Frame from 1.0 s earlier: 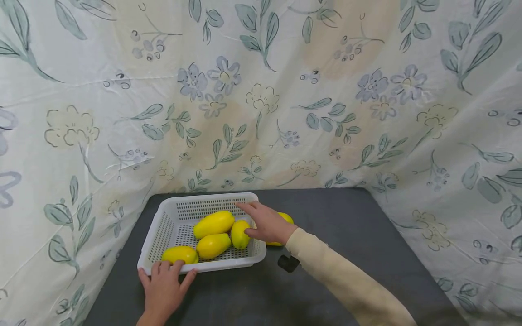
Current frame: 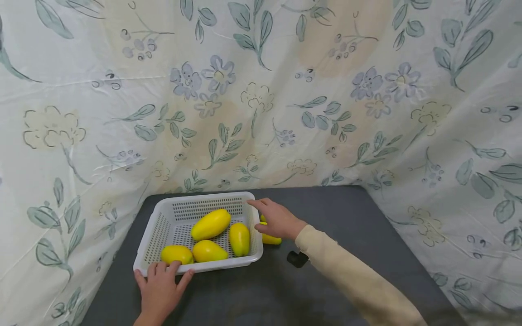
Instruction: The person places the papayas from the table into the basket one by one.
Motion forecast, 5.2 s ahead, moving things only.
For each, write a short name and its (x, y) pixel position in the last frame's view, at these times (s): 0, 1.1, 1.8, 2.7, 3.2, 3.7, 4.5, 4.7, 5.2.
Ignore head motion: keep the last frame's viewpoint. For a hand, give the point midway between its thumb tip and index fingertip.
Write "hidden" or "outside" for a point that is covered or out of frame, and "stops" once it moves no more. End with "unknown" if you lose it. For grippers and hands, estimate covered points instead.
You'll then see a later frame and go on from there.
yellow papaya: (271, 238) (271, 238) (271, 238) (268, 233) (267, 237) (267, 237) (297, 203) stops
right hand: (253, 216) (296, 215) (291, 218) (266, 235) (264, 238) (265, 238) (299, 203) stops

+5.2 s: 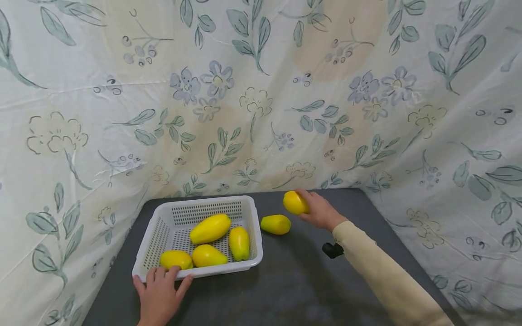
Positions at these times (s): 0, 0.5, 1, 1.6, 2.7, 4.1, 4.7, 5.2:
yellow papaya: (296, 203) (296, 203) (290, 203) (247, 212) (235, 222) (239, 232) stops
right hand: (299, 204) (299, 205) (292, 204) (250, 213) (238, 224) (241, 228) (249, 224) (280, 219)

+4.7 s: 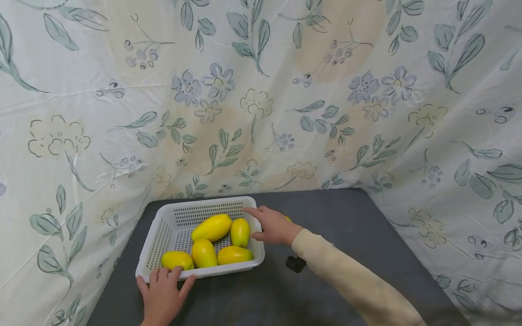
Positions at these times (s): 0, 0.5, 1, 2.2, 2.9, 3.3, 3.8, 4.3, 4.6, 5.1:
yellow papaya with green tip: (279, 224) (279, 224) (279, 224) (279, 224) (274, 224) (272, 224) (273, 225) (272, 229) (274, 229) (279, 201)
right hand: (250, 224) (281, 220) (299, 218) (298, 219) (279, 222) (275, 231) (276, 231) (276, 232) (279, 232) (283, 204)

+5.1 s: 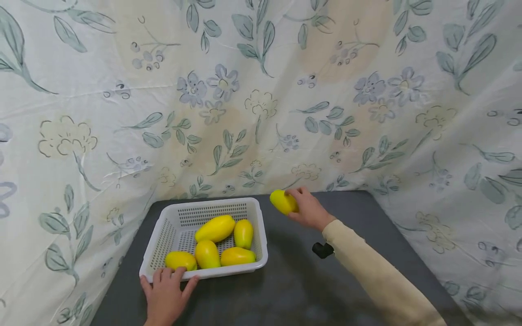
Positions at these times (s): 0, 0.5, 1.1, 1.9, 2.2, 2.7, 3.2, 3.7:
yellow papaya with green tip: (284, 202) (280, 196) (260, 205) (238, 220) (240, 237) stops
right hand: (288, 205) (284, 199) (264, 209) (242, 218) (243, 220) (245, 219) (256, 220) (298, 221)

